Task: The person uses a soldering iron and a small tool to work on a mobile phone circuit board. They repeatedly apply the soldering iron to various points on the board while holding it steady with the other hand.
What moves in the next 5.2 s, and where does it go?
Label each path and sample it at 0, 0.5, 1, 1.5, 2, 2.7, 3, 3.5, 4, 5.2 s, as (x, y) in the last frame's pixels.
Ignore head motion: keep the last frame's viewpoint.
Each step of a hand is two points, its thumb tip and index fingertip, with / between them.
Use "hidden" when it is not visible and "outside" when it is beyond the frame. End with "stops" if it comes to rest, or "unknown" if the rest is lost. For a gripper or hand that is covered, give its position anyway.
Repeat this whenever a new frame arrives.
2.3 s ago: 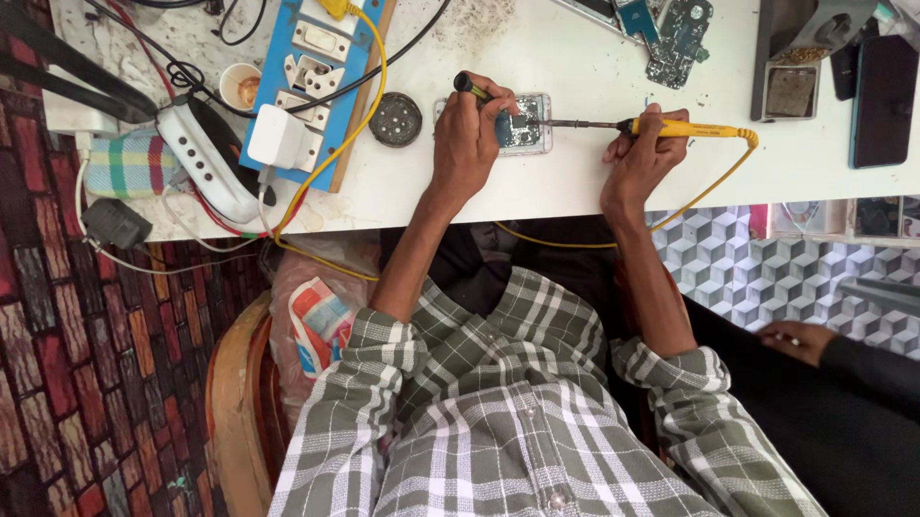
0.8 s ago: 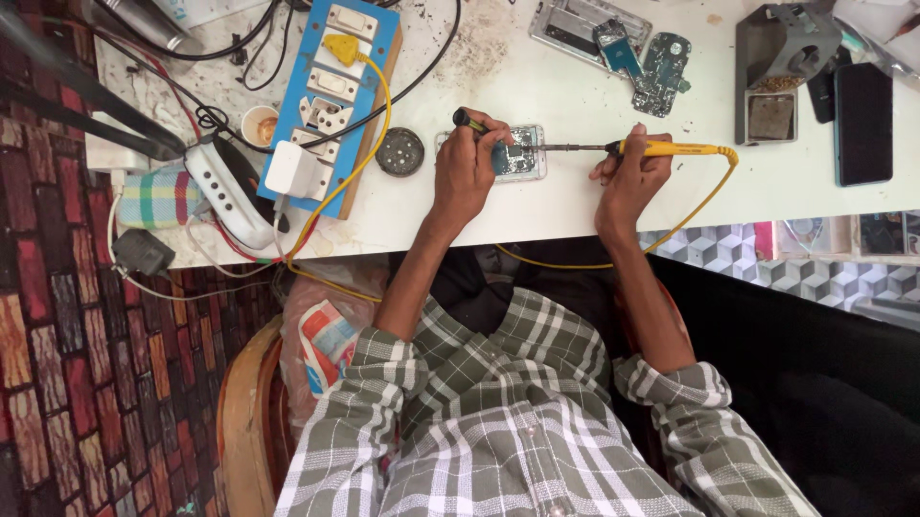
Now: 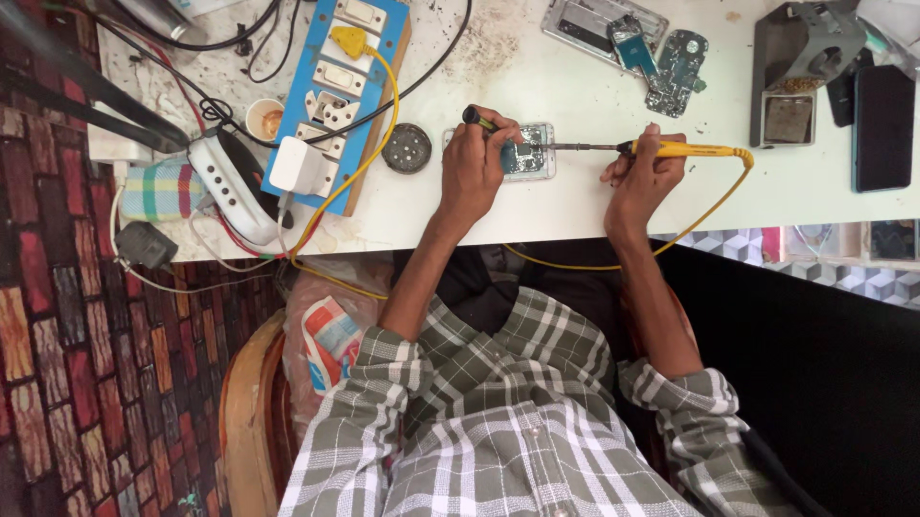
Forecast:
yellow soldering iron: (648, 148) (650, 147) (652, 146) (656, 149) (672, 144) (662, 139) (664, 135) (661, 138) (664, 140) (667, 132)
small green and black screwdriver: (486, 124) (486, 124) (486, 123) (488, 121) (485, 108) (484, 99) (491, 98) (488, 104) (492, 103) (488, 97)
left hand: (504, 131)/(505, 132) (504, 129)/(506, 133) (504, 125)/(505, 127) (507, 124)/(508, 127) (505, 112)/(509, 116) (505, 106)/(505, 113) (511, 108)/(511, 112) (507, 107)/(507, 111) (508, 109)/(513, 113) (505, 105)/(504, 104)
right hand: (655, 128)/(646, 148) (657, 125)/(648, 146) (658, 123)/(650, 143) (662, 125)/(654, 146) (676, 119)/(668, 141) (668, 118)/(658, 143) (668, 115)/(657, 137) (672, 116)/(657, 136) stops

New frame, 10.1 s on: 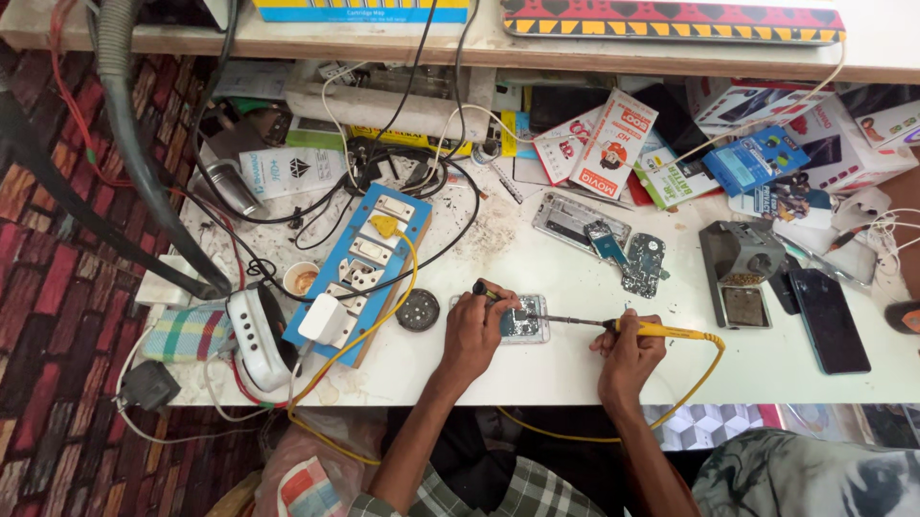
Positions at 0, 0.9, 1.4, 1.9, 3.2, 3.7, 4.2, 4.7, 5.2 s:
yellow soldering iron: (630, 327) (645, 326) (647, 331) (648, 331) (649, 329) (621, 325) (615, 326) (612, 327) (628, 319)
small green and black screwdriver: (492, 294) (492, 297) (517, 276) (474, 255) (473, 266) (448, 294) (455, 287) (462, 290) (463, 290)
opened white phone with exposed circuit board: (506, 320) (508, 316) (500, 323) (492, 305) (514, 325) (503, 334) stops
left hand: (505, 301)/(508, 303) (506, 299)/(511, 299) (525, 282)/(530, 281) (490, 253)/(497, 260) (487, 268)/(491, 267) (462, 288)/(470, 285) (467, 284)/(476, 282) (478, 288)/(482, 288) (480, 291)/(484, 292)
right hand: (632, 310)/(625, 329) (653, 308)/(638, 324) (661, 312)/(642, 326) (662, 313)/(645, 328) (658, 313)/(643, 327) (626, 312)/(616, 322) (614, 311)/(610, 323) (614, 311)/(611, 325) (633, 302)/(621, 319)

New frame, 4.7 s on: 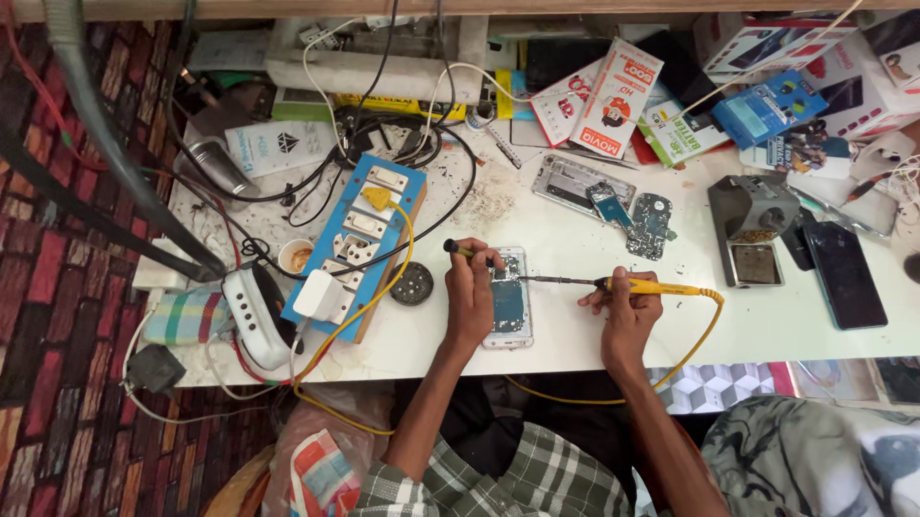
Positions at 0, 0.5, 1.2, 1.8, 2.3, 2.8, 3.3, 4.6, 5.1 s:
yellow soldering iron: (621, 286) (638, 277) (625, 272) stops
small green and black screwdriver: (466, 253) (467, 253) (475, 256) (478, 257) (478, 257) (479, 256) (481, 259) (485, 258) (467, 243)
right hand: (623, 269)/(619, 284) (642, 259)/(630, 277) (628, 256)/(617, 268) stops

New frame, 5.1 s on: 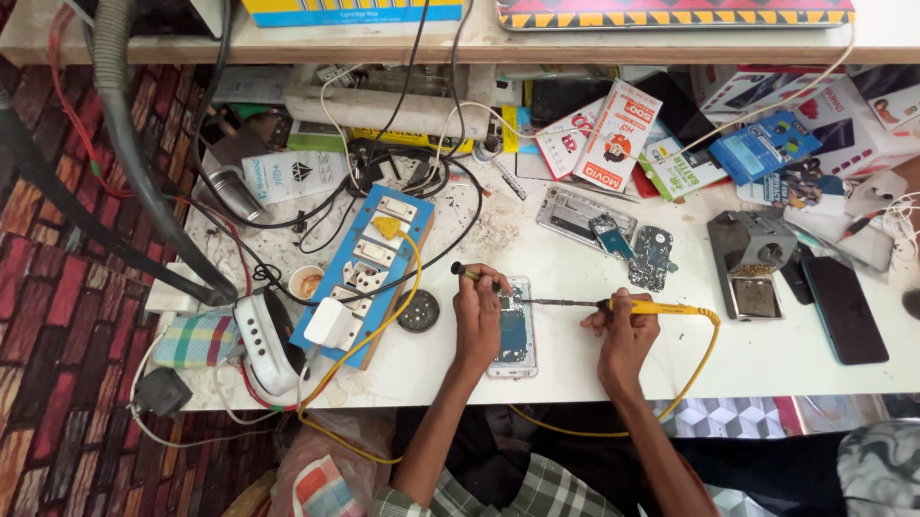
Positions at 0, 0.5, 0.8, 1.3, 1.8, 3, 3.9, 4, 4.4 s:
small green and black screwdriver: (473, 276) (486, 263) (485, 280) (467, 279) (483, 275) (489, 281) stops

